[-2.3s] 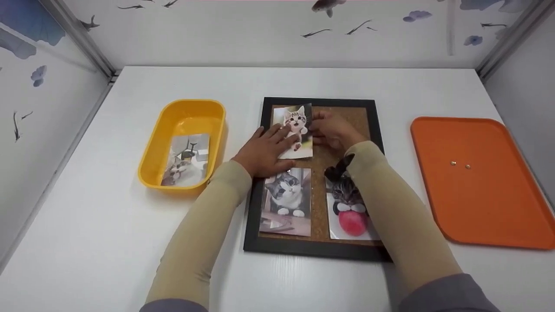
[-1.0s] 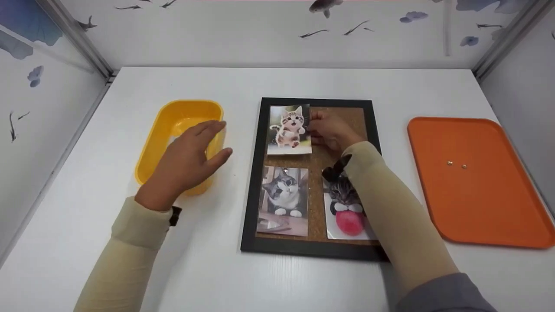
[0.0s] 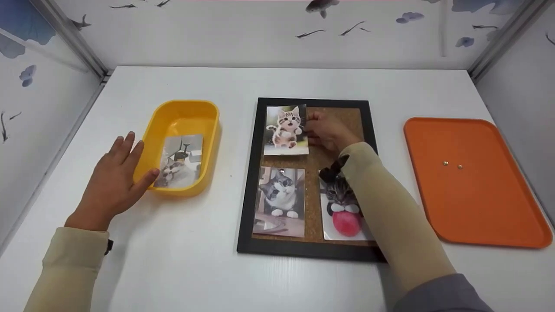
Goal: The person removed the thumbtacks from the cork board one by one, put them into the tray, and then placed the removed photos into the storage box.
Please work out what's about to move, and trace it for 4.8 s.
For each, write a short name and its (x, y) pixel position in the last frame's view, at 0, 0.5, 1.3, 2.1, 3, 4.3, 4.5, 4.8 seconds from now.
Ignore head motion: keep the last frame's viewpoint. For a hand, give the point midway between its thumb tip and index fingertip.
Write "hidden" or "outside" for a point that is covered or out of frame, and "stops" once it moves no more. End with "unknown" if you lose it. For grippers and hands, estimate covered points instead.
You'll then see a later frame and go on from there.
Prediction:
photo of a playful striped kitten: (286, 130) (287, 130) (287, 130) (286, 130) (285, 132) (282, 129) (279, 128) (274, 128)
right hand: (307, 126) (307, 126) (306, 126) (306, 126) (307, 124) (305, 120) (302, 120) (298, 119)

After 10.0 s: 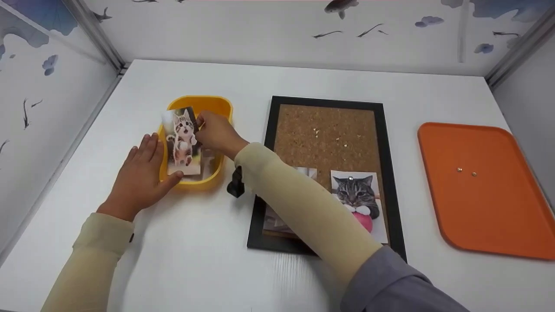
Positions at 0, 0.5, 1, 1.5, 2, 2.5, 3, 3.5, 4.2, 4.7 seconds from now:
photo of a playful striped kitten: (183, 141) (185, 144) (184, 146) (185, 149) (190, 153) stops
right hand: (204, 134) (201, 135) (197, 138) (194, 138) (206, 144) (208, 143) (217, 142) (248, 142) (297, 151) (332, 162)

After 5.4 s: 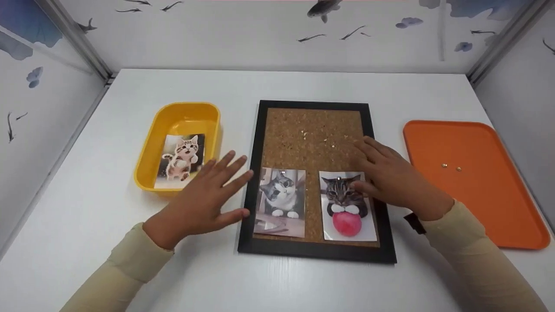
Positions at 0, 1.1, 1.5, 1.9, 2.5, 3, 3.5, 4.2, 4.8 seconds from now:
left hand: (256, 193) (343, 231) (341, 235) (341, 238) unknown
right hand: (355, 175) (359, 179) (355, 179) (347, 181) (340, 182) stops

